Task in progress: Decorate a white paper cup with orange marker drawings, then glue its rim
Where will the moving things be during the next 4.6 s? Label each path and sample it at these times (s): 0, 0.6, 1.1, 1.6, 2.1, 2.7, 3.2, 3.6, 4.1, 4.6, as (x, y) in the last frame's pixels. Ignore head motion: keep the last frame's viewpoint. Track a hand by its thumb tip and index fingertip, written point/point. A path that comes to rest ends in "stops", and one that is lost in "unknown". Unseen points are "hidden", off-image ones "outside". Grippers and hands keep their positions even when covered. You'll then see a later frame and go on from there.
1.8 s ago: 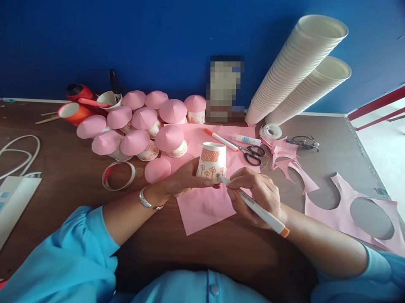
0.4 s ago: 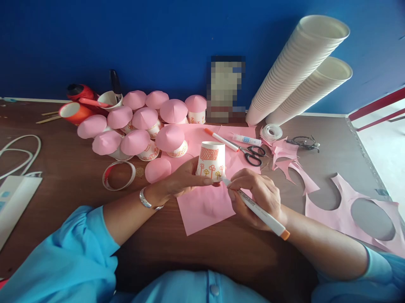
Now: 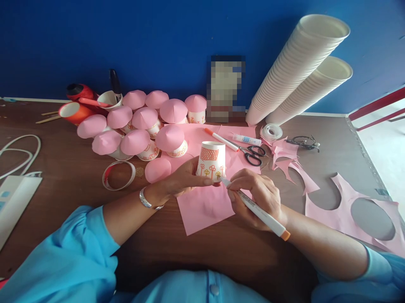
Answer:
thick white marker with orange end: (257, 210) (248, 175) (241, 171) (267, 197) (255, 216) (250, 209) (250, 208) (259, 211) (253, 202) (251, 202)
left hand: (219, 182)/(222, 171) (209, 174)/(219, 164) (218, 190)/(227, 160) (218, 178)/(220, 161) (218, 183)/(219, 167) stops
right hand: (233, 187)/(231, 193) (222, 182)/(233, 158) (217, 184)/(232, 154) (247, 191)/(230, 168) (230, 193)/(229, 195) (229, 189)/(228, 190) (228, 186)/(227, 190) (233, 189)/(229, 191) (230, 184)/(227, 187) (229, 184)/(226, 186)

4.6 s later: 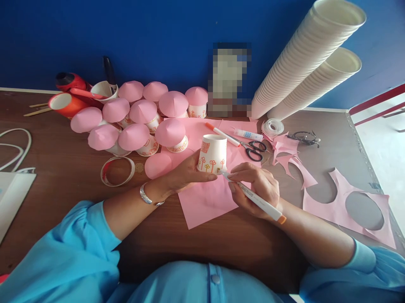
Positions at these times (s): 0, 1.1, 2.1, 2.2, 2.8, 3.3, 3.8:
left hand: (222, 177)/(224, 162) (221, 177)/(226, 159) (221, 178)/(223, 163) (220, 178)/(223, 164) (222, 179)/(227, 154) stops

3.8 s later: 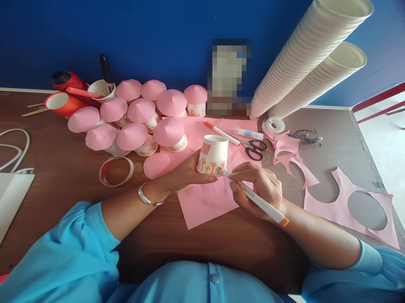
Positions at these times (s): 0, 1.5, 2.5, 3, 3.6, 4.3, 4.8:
thick white marker with orange end: (256, 199) (262, 199) (260, 204) (258, 202) (262, 206) (259, 203) (259, 202)
left hand: (221, 180)/(227, 153) (222, 177)/(227, 157) (218, 176)/(224, 163) stops
right hand: (233, 178)/(231, 183) (238, 185)/(237, 183) (236, 185)/(235, 188) (235, 182)/(234, 186) (236, 185)/(235, 191) (235, 183)/(234, 188) (236, 182)/(234, 186)

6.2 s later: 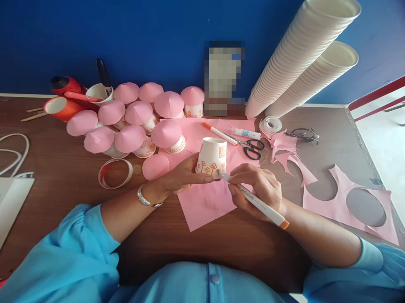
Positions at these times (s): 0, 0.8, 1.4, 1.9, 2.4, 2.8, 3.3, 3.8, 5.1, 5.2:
thick white marker with orange end: (255, 200) (256, 200) (256, 200) (256, 202) (258, 193) (248, 189) (250, 199) (253, 203) stops
left hand: (218, 180)/(222, 166) (218, 179)/(224, 164) (219, 178)/(225, 162) (218, 177)/(223, 163) (216, 176)/(222, 158) (212, 170)/(221, 158) (218, 178)/(221, 164) stops
right hand: (231, 180)/(232, 186) (233, 179)/(232, 184) (234, 179)/(233, 185) (233, 180)/(233, 187) (239, 190)/(233, 176) (229, 185)/(230, 171) (230, 197)/(226, 182) (231, 188)/(232, 190) stops

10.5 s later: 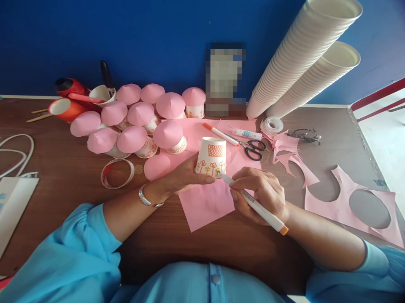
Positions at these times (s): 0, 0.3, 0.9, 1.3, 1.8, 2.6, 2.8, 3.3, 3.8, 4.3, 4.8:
left hand: (219, 181)/(225, 164) (219, 181)/(226, 164) (218, 181)/(226, 163) (217, 179)/(225, 163) (215, 177)/(223, 160) (213, 177)/(218, 161) (214, 177)/(216, 165) (214, 171)/(219, 159) (215, 178)/(217, 163) (215, 178)/(219, 163) (217, 179)/(219, 169)

